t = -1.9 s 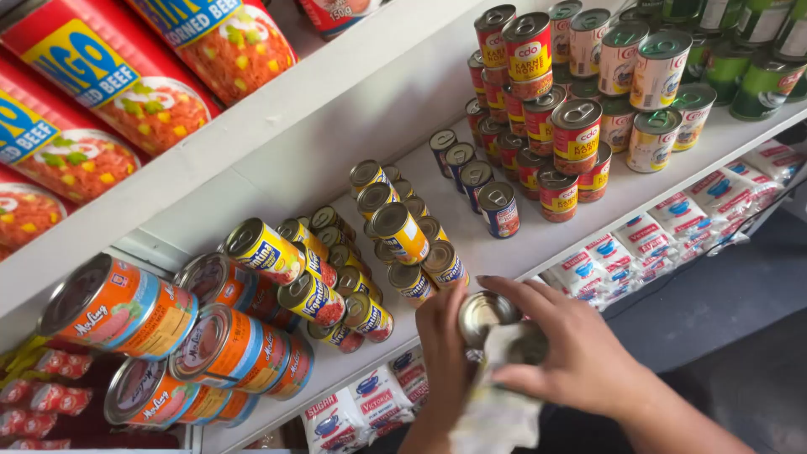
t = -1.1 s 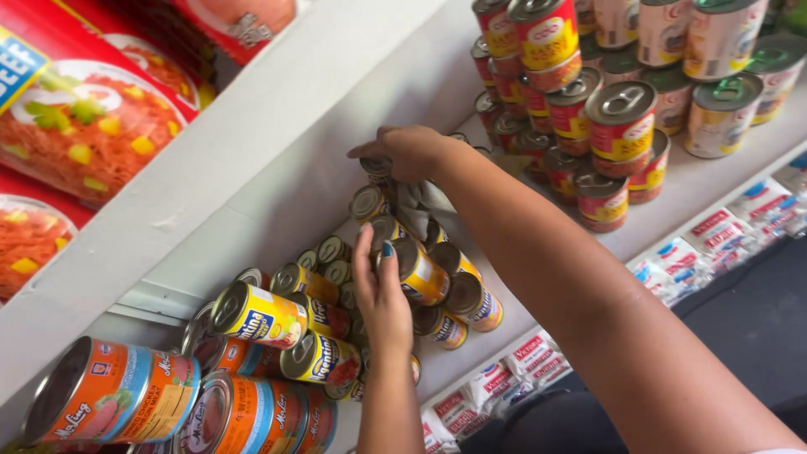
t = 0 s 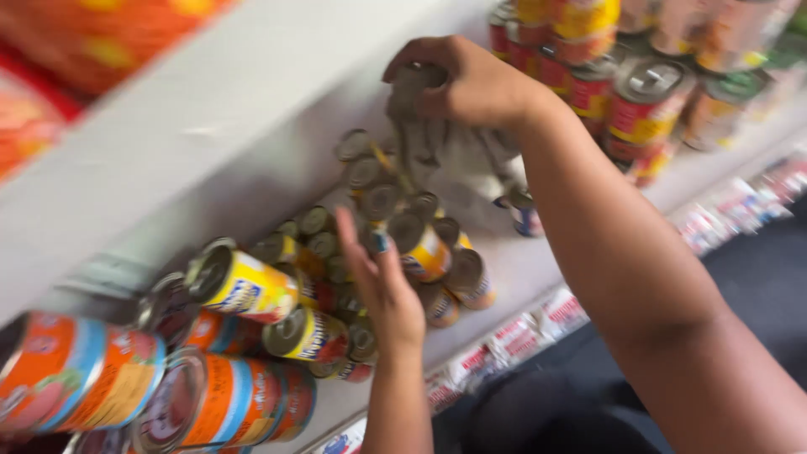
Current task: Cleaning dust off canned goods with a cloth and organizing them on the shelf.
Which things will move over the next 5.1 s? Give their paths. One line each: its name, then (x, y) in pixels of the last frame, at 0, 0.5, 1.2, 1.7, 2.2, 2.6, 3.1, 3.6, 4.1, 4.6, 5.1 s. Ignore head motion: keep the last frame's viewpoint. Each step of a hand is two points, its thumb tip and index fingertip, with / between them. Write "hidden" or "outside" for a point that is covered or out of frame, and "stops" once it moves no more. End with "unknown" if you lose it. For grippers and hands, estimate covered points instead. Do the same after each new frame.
yellow-striped cleaning cloth: (448, 141) outside (805, 400) (559, 376) (610, 340) (460, 348) (581, 359) (486, 265) (471, 233) (769, 271) outside
yellow Argentina can: hidden outside (776, 446) (553, 408) (523, 385) (477, 407) (432, 400) (378, 151) (349, 125) (388, 170) (388, 170)
left hand: (384, 240)/(342, 210) (650, 366)/(606, 305) outside/(750, 358) (606, 446)/(534, 327) (546, 446)/(534, 355) (509, 443)/(496, 374) (483, 442)/(408, 356) (401, 170)/(357, 143) (387, 134)/(320, 122) (566, 329)/(492, 290) (689, 429)/(689, 381)
right hand: (422, 111)/(388, 80) outside outside/(775, 420) (544, 411)/(553, 381) (637, 326)/(648, 313) (535, 384)/(502, 338) (656, 346)/(624, 350) (461, 209)/(417, 134) (436, 179)/(371, 115) outside outside

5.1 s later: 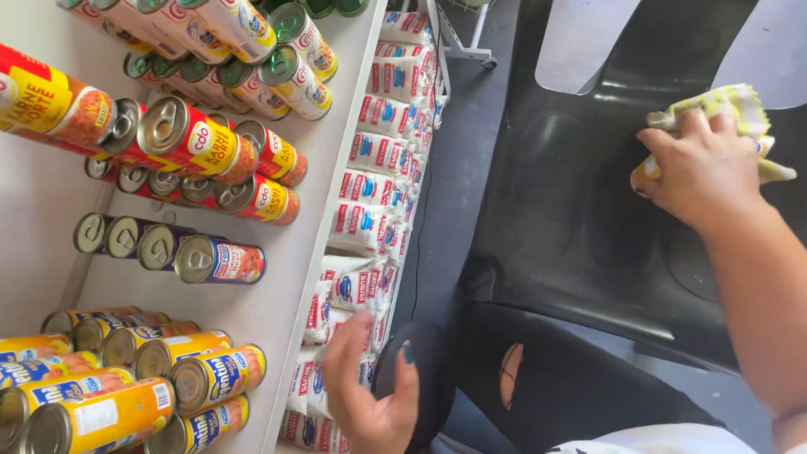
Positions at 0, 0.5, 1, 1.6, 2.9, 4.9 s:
yellow-striped cleaning cloth: (721, 120) (346, 295) (260, 451) (56, 434) (99, 404) hidden
yellow Argentina can: (648, 172) hidden hidden outside outside outside
left hand: (397, 348)/(349, 329) (418, 314)/(354, 284) outside outside outside outside
right hand: (641, 187)/(649, 134) (373, 373)/(352, 336) (267, 340)/(258, 327) outside (15, 400)/outside unknown

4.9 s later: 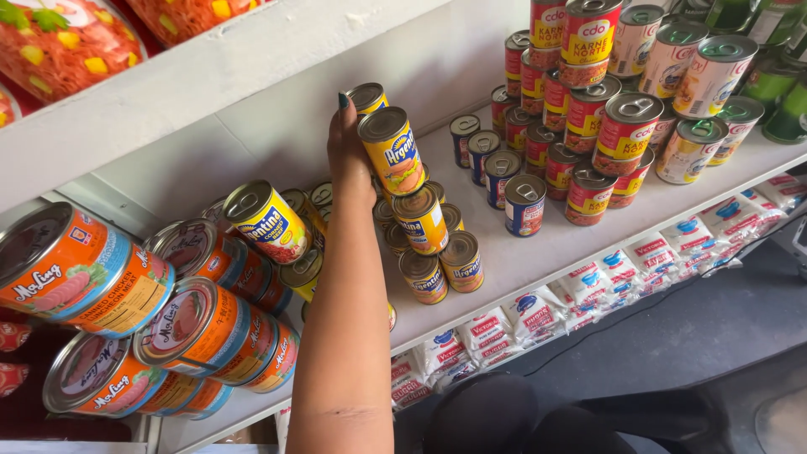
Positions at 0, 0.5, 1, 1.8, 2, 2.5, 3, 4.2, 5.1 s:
yellow-striped cleaning cloth: hidden hidden hidden (476, 315) (559, 343) (504, 345) (507, 151) (509, 153) outside
yellow Argentina can: hidden hidden hidden (506, 359) (482, 342) (419, 299) (363, 75) (376, 75) hidden
left hand: (341, 99)/(364, 100) (339, 98)/(363, 96) (627, 406)/(680, 407) (548, 370)/(523, 317) (516, 357)/(492, 302) (421, 316)/(411, 270) (369, 78)/(353, 59) (383, 123)/(324, 87) outside

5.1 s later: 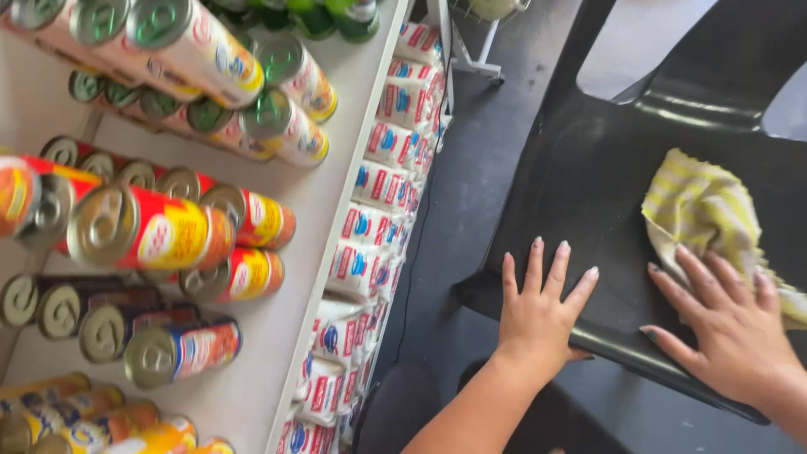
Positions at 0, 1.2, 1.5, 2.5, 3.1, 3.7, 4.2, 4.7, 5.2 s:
yellow-striped cleaning cloth: (704, 221) (704, 107) (729, 177) (652, 339) (671, 233) (596, 214) (381, 322) (457, 298) (650, 246)
small blue pull-tab can: (183, 352) (183, 352) (183, 352) (657, 261) (708, 153) (705, 53) stops
small blue pull-tab can: (120, 330) (120, 330) (120, 330) (165, 285) (614, 179) hidden hidden (625, 78) (625, 78)
small blue pull-tab can: (66, 310) (66, 310) (66, 310) hidden hidden hidden hidden hidden (310, 317)
small blue pull-tab can: (20, 300) (20, 300) hidden hidden hidden hidden hidden hidden (253, 314)
left hand: (587, 353)/(597, 269) (613, 268)/(588, 179) (276, 399)/(133, 428) (194, 274)/(133, 304) (633, 196)/(600, 145) (280, 307)/(247, 307) (113, 233)/(92, 254) (110, 269)/(53, 279) (247, 348)/(194, 336)
right hand: (651, 327)/(657, 264) (716, 202)/(706, 172) (717, 244)/(691, 220) (666, 297)/(690, 238) (686, 170)/(730, 142) (632, 200)/(629, 191) (394, 314)/(387, 287) (474, 290)/(469, 268) (650, 217)/(640, 213)

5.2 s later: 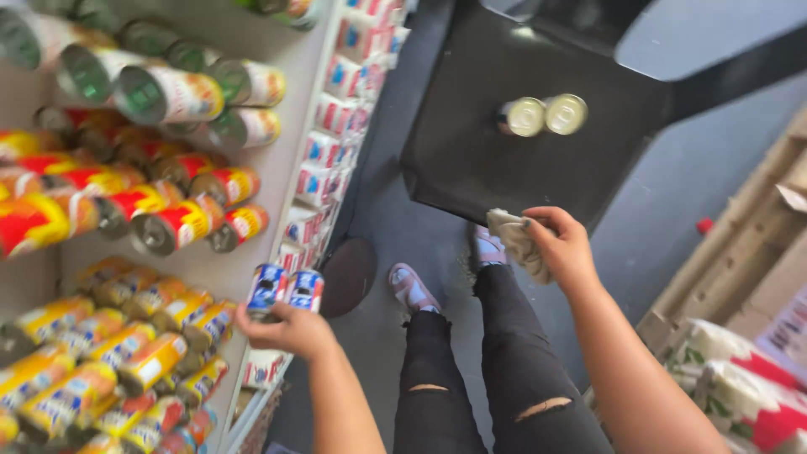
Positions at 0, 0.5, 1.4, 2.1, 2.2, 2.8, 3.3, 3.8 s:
yellow-striped cleaning cloth: (520, 242) (578, 155) (562, 187) outside outside (326, 379) (300, 383) (323, 354)
small blue pull-tab can: (304, 291) (525, 154) (547, 123) (547, 123) (547, 123) (547, 123) hidden hidden
small blue pull-tab can: (266, 290) hidden hidden outside outside outside (306, 420) (251, 395)
left hand: (268, 315)/(235, 313) (530, 173)/(543, 140) (541, 229)/(536, 208) outside outside outside (319, 437)/(268, 436) (267, 414)/(223, 426)
right hand: (521, 224)/(520, 217) (576, 167)/(593, 150) (557, 255)/(552, 228) outside outside (336, 398)/(334, 379) (332, 406)/(309, 375) (329, 349)/(332, 353)

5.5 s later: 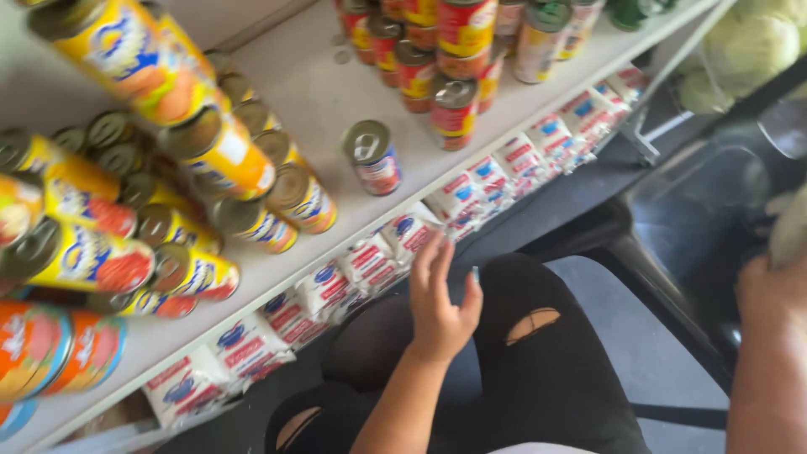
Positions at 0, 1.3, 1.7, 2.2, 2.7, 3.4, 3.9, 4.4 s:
yellow-striped cleaning cloth: hidden (402, 341) (386, 303) (400, 312) (433, 294) (467, 287) (432, 260) (426, 248)
small blue pull-tab can: hidden (452, 342) (426, 327) (400, 306) (441, 316) (409, 216) (395, 171) (394, 153)
small blue pull-tab can: (372, 158) (372, 158) (372, 158) (372, 158) (372, 158) (372, 158) (346, 156) (350, 135)
left hand: (468, 271)/(446, 238) (441, 378)/(428, 310) (407, 341)/(380, 298) (390, 324)/(388, 291) (392, 314)/(392, 279) (382, 244)/(366, 200) (352, 212)/(308, 158) (352, 206)/(315, 145)

